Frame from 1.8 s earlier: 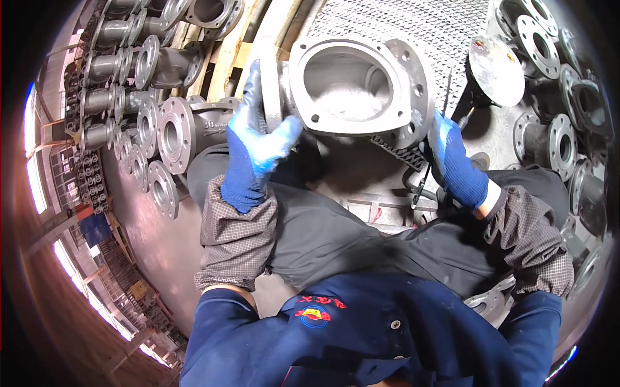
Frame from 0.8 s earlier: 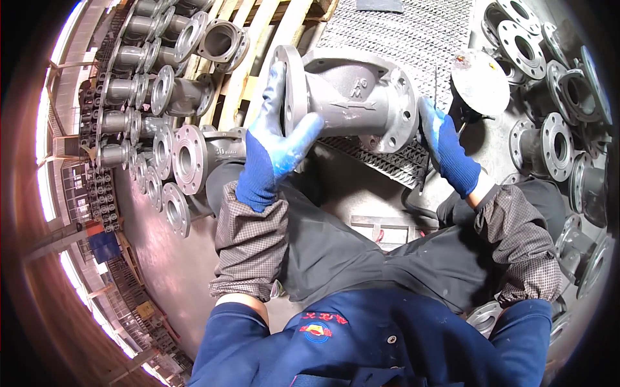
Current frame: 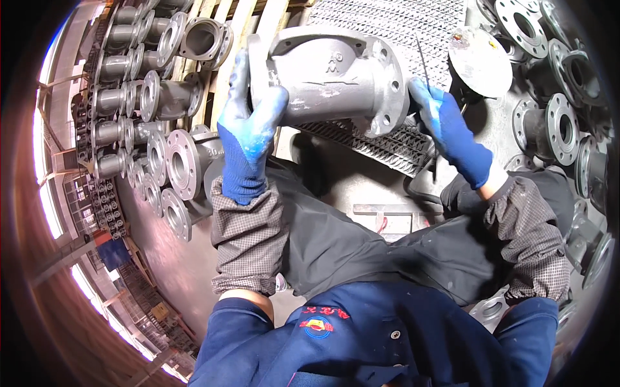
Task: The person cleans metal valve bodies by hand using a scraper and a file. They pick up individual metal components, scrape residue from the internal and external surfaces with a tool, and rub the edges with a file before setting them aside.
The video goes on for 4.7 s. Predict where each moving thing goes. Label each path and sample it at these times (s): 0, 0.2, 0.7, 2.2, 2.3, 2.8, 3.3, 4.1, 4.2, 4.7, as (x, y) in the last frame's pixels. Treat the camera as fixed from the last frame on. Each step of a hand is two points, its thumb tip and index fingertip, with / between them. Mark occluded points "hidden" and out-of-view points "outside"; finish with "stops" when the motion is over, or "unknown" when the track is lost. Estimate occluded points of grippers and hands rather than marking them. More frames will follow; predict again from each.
thin flat metal scraper: (427, 104) (469, 203) (512, 171) (501, 159) (501, 159) (430, 118) (382, 115) (383, 113) (384, 113) (402, 110)
left hand: (284, 88)/(251, 58) (278, 114)/(246, 81) (280, 117)/(246, 77) (278, 118)/(247, 83) (280, 119)/(245, 78) (286, 119)/(246, 84) (285, 121)/(246, 90) (283, 123)/(241, 90) (284, 123)/(245, 91) (281, 121)/(246, 91)
right hand: (419, 84)/(407, 92) (446, 149)/(425, 170) (503, 135)/(495, 112) (499, 126)/(500, 112) (499, 125)/(500, 110) (432, 132)/(429, 103) (392, 133)/(383, 106) (396, 135)/(385, 108) (396, 137)/(385, 109) (413, 132)/(406, 104)

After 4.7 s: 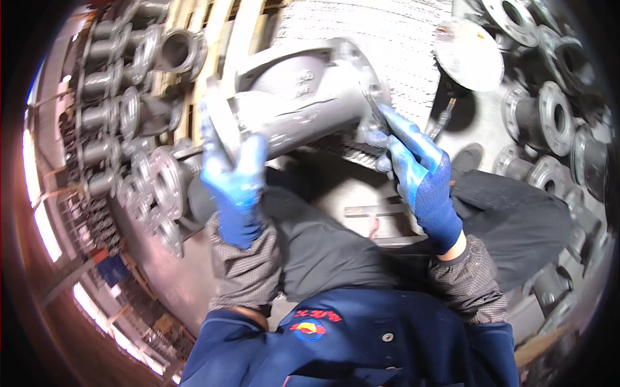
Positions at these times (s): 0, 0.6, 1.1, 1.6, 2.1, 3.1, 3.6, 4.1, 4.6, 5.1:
grey flanged metal valve body: (298, 101) (298, 104) (301, 103) (301, 103) (297, 104) (312, 123) (308, 123) (297, 111) (286, 87) (287, 88)
thin flat metal scraper: (380, 116) (487, 97) (482, 98) (485, 93) (472, 94) (404, 144) (399, 164) (392, 135) (383, 93) (385, 90)
left hand: (252, 141)/(215, 113) (245, 139)/(206, 108) (251, 139)/(245, 121) (258, 127)/(213, 97) (252, 122)/(214, 92) (245, 123)/(229, 95) (250, 137)/(230, 90) (251, 113)/(217, 89) (213, 75)/(212, 45) (215, 74)/(209, 45)
right hand: (393, 139)/(384, 108) (484, 120)/(488, 101) (477, 124)/(482, 103) (478, 118)/(482, 94) (466, 121)/(472, 100) (402, 107)/(396, 91) (397, 119)/(394, 106) (389, 105)/(385, 90) (381, 63)/(373, 45) (381, 70)/(375, 48)

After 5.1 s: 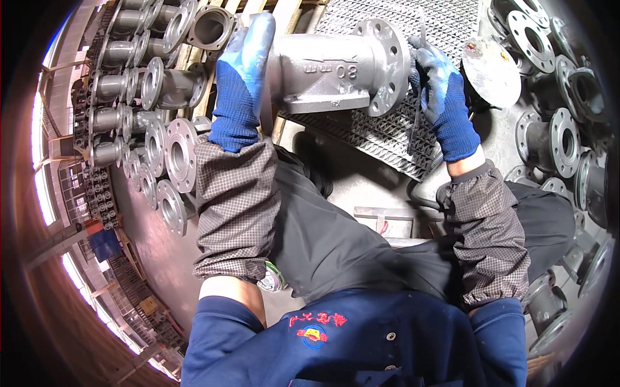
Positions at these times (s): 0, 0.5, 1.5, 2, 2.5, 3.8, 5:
grey flanged metal valve body: (331, 72) (339, 74) (369, 88) (349, 104) (352, 120) (339, 124) (375, 100)
thin flat metal scraper: (419, 92) (436, 101) (479, 106) (438, 105) (428, 117) (408, 32) (465, 77)
left hand: (263, 44)/(264, 13) (280, 44)/(282, 16) (404, 161)/(429, 101) (299, 81)/(302, 74) (302, 88)/(305, 84) (277, 131)/(282, 112) (306, 73)/(320, 62)
right hand: (418, 73)/(417, 52) (431, 78)/(425, 68) (461, 74)/(446, 61) (423, 86)/(411, 66) (423, 97)/(412, 77) (402, 66)/(386, 49) (450, 97)/(444, 67)

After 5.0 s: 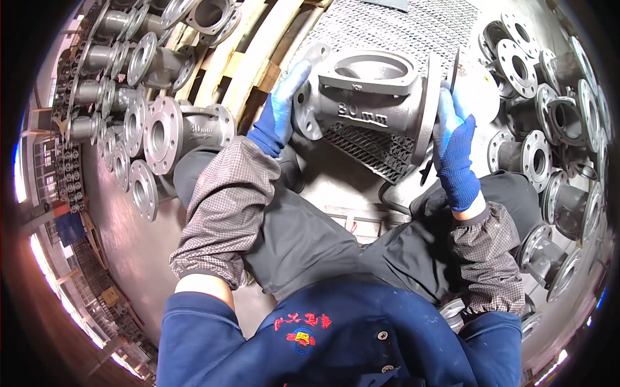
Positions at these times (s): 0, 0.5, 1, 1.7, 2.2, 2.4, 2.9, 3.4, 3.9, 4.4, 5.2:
grey flanged metal valve body: (366, 102) (359, 124) (359, 116) (351, 141) (355, 145) (355, 141) (368, 133) (375, 134) (364, 142) stops
thin flat metal scraper: (451, 92) (444, 135) (450, 132) (388, 232) (418, 212) (430, 203) (450, 188) (463, 152) (465, 153) (458, 152) (457, 155)
pencil die grinder with ribbed hose: hidden hidden hidden hidden (438, 138) (438, 138) (438, 138) (447, 147) (453, 151) (443, 153) (441, 158)
left hand: (304, 67)/(318, 60) (298, 117)/(302, 98) (302, 105)/(302, 89) (317, 156)/(299, 88) (322, 189)/(311, 99) (324, 171)/(293, 96) (326, 158)/(298, 87) (329, 152)/(309, 80) (322, 137)/(305, 81) (322, 139)/(307, 83) (330, 138)/(318, 83)
right hand: (435, 108)/(434, 81) (428, 164)/(427, 138) (429, 157)/(428, 134) (416, 188)/(408, 178) (411, 196)/(404, 185) (409, 194)/(402, 184) (478, 147)/(461, 145) (452, 139)/(447, 135) (457, 140)/(452, 137) (450, 140)/(444, 139) (447, 148)/(438, 145)

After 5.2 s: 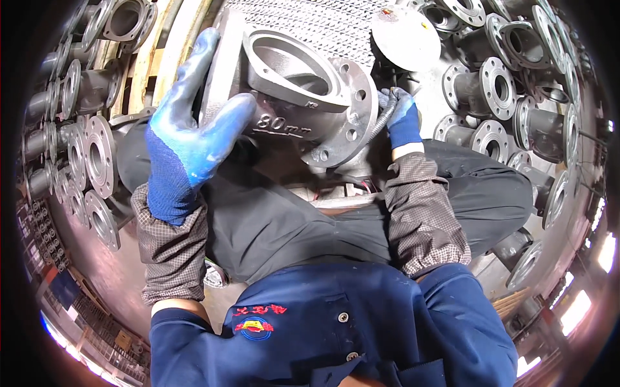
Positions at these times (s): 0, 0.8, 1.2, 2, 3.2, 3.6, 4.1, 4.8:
grey flanged metal valve body: (289, 95) (288, 113) (290, 116) (273, 101) (309, 102) (328, 102) (321, 101) (315, 103)
thin flat metal scraper: (409, 95) (418, 93) (446, 139) (308, 149) (413, 97) (364, 98) (351, 94) (489, 82)
pencil die grinder with ribbed hose: (391, 101) (404, 90) (403, 113) (222, 123) (384, 87) (359, 97) (362, 90) (464, 72)
left hand: (243, 98)/(215, 42) (259, 96)/(225, 33) (252, 92)/(258, 54) (221, 89)/(229, 55) (260, 144)/(247, 76) (274, 153)/(276, 77) (270, 153)/(264, 79) (269, 114)/(245, 51)
right hand: (396, 89)/(385, 89) (397, 78)/(385, 78) (399, 137)/(395, 112) (267, 180)/(264, 147) (427, 96)/(395, 79) (389, 99)/(373, 96) (385, 96)/(375, 98) (461, 90)/(445, 71)

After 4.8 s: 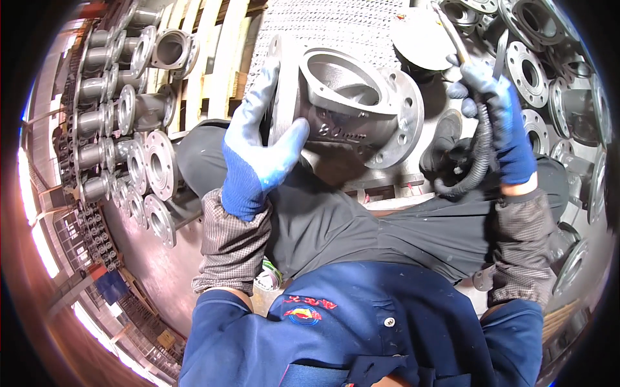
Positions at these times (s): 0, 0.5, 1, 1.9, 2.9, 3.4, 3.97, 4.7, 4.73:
grey flanged metal valve body: (341, 108) (335, 87) (350, 74) (319, 63) (294, 80) (279, 82) (264, 85) (288, 67) (290, 66)
thin flat metal scraper: (499, 63) (431, 87) (438, 82) (420, 54) (443, 51) (423, 65) (335, 71) (223, 102) (225, 102)
pencil die grinder with ribbed hose: (463, 56) (415, 69) (423, 64) (402, 47) (403, 41) (381, 55) (275, 51) (215, 83) (217, 80)
left hand: (303, 120)/(277, 72) (285, 84)/(292, 56) (316, 86)/(272, 42) (299, 82)/(264, 34) (247, 35)/(273, 11) (235, 59)/(238, 36) (206, 69)/(208, 46) (198, 70)/(213, 46) (208, 72)/(214, 44)
right hand: (474, 77)/(458, 62) (413, 80)/(411, 76) (422, 72)/(417, 69) (396, 53)/(397, 55) (408, 65)/(404, 61) (389, 94)/(384, 68) (284, 104)/(279, 81) (242, 105)/(256, 102) (244, 103)/(259, 99)

